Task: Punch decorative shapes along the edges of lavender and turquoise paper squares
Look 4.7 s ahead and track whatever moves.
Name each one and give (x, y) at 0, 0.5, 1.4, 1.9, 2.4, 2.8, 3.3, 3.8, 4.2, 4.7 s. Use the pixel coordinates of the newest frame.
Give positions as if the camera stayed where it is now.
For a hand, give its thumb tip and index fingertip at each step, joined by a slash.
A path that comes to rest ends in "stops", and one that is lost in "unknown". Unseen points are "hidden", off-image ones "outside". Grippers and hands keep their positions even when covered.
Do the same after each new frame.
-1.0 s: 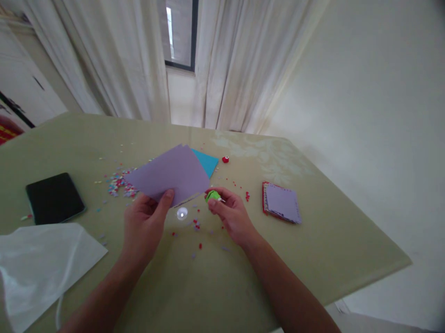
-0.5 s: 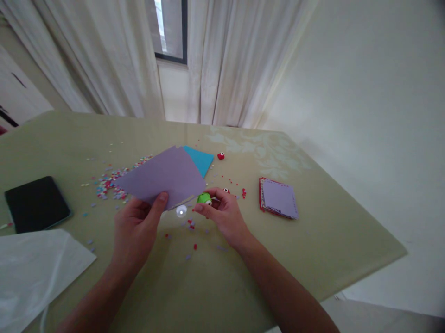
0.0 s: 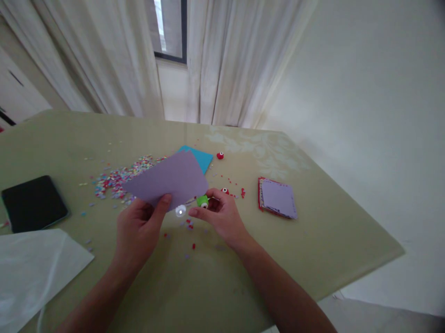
lavender paper square: (169, 180) (170, 180) (178, 184) (178, 183) (178, 184) (167, 178) (148, 169) (124, 161) (140, 166) (160, 174)
green craft punch: (202, 202) (205, 199) (204, 199) (204, 199) (204, 200) (198, 206) (209, 193) (216, 185) stops
green craft punch: hidden hidden hidden hidden hidden hidden hidden (170, 188) (189, 208) (205, 198)
left hand: (172, 198)/(167, 205) (174, 199)/(168, 207) (182, 201)/(177, 206) (181, 199)/(177, 206) (182, 198)/(177, 205) (175, 196)/(167, 206) (157, 188)/(150, 199) (135, 181)/(132, 189) (148, 184)/(140, 200) (168, 192)/(161, 199)
right hand: (185, 213)/(199, 204) (190, 205)/(201, 198) (200, 195)/(201, 203) (200, 196)/(202, 203) (199, 198)/(202, 206) (187, 211)/(191, 207) (199, 207)/(198, 204) (173, 196)/(169, 184) (181, 210)/(184, 201) (205, 190)/(208, 199)

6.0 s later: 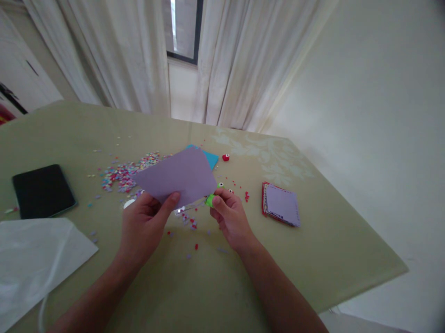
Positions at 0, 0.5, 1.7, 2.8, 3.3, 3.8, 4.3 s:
lavender paper square: (177, 178) (181, 179) (185, 181) (163, 168) (133, 155) (155, 165) (173, 173)
green craft punch: (210, 200) (210, 197) (211, 198) (203, 209) (212, 190) stops
purple craft punch: hidden hidden hidden hidden hidden (194, 214) (211, 198)
left hand: (183, 194)/(175, 197) (184, 197)/(176, 203) (185, 199)/(181, 202) (169, 186)/(161, 195) (139, 175)/(139, 185) (158, 182)/(152, 195) (175, 191)/(169, 199)
right hand: (211, 197)/(211, 197) (210, 196)/(210, 197) (210, 194)/(213, 204) (199, 211)/(198, 206) (164, 218)/(158, 200) (189, 220)/(187, 206) (202, 206)/(209, 193)

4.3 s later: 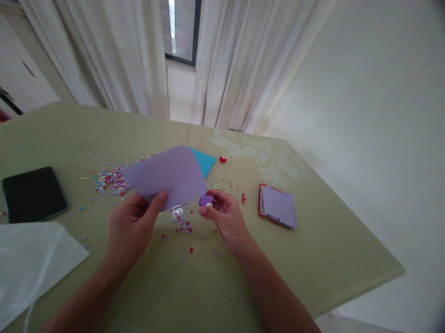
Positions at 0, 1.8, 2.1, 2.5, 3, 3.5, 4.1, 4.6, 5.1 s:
lavender paper square: (167, 176) (180, 185) (181, 188) (172, 180) (163, 174) (136, 160) (141, 161) (165, 175) (166, 175)
purple craft punch: (206, 201) (208, 202) (207, 203) (201, 206) (198, 215) (205, 209) (212, 202) hidden hidden
red craft punch: hidden hidden hidden hidden hidden hidden (179, 207) (204, 201) (205, 200)
left hand: (169, 194)/(163, 202) (175, 202)/(170, 212) (178, 202)/(172, 211) (172, 197)/(166, 207) (165, 191)/(154, 208) (140, 181)/(136, 196) (143, 182)/(137, 198) (166, 192)/(151, 210) (169, 192)/(159, 203)
right hand: (195, 209)/(203, 195) (203, 200)/(207, 203) (201, 202)/(208, 207) (192, 211)/(198, 207) (185, 221)/(190, 214) (192, 209)/(189, 200) (176, 212)/(174, 202) (206, 200)/(202, 191) (208, 200)/(204, 192)

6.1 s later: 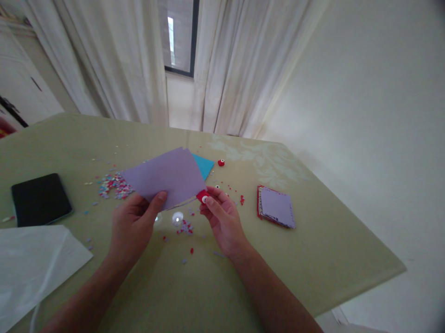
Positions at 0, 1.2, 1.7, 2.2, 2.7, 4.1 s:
lavender paper square: (167, 178) (173, 181) (178, 184) (178, 184) hidden (173, 182)
left hand: (168, 194)/(160, 207) (172, 197)/(163, 211) (174, 199)/(166, 211) (175, 200)/(171, 208) unknown
right hand: (206, 197)/(205, 190) (204, 201)/(204, 196) (203, 200)/(204, 202) (206, 196)/(204, 203) (203, 197)/(204, 204) (203, 197)/(201, 201)

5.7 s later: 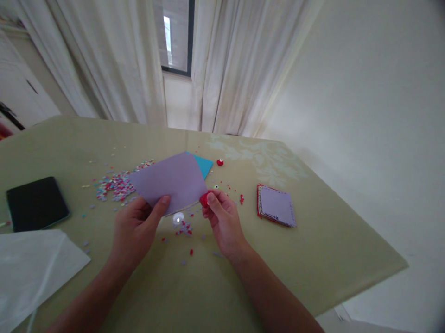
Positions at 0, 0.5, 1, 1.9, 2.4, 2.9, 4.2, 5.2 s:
lavender paper square: (170, 183) (169, 181) (167, 181) (158, 251) (169, 252) (170, 250) (181, 258) (181, 247)
red craft punch: (207, 199) (207, 199) (206, 200) (211, 197) (213, 201) (201, 203) (188, 211) (192, 206)
left hand: (170, 199)/(162, 212) (170, 198)/(163, 209) (170, 199)/(165, 203) (160, 226)/(160, 211) (166, 225)/(161, 225) unknown
right hand: (208, 194)/(206, 194) (210, 193)/(206, 194) (198, 204)/(206, 193) (203, 210)/(213, 188) (206, 210)/(217, 191) (196, 213)/(201, 193) (187, 222)/(196, 212) (189, 216)/(200, 200)

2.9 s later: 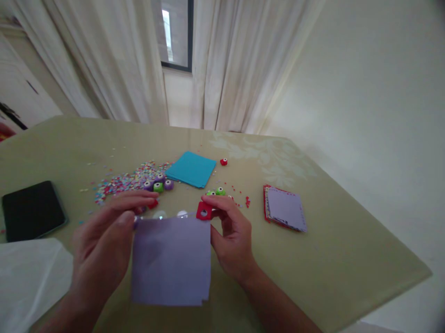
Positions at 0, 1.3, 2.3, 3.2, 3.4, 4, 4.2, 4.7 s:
lavender paper square: (172, 260) (184, 267) (183, 255) outside outside outside (168, 284) (147, 231)
red craft punch: (204, 211) (190, 218) (194, 213) (206, 204) (204, 207) (203, 214) (205, 213) hidden
right hand: (199, 221)/(204, 200) (189, 230)/(199, 219) (192, 224)/(204, 206) (201, 210)/(208, 199) (199, 212)/(204, 203) (186, 218)/(200, 215) (194, 214)/(202, 217) (206, 210)/(207, 217)

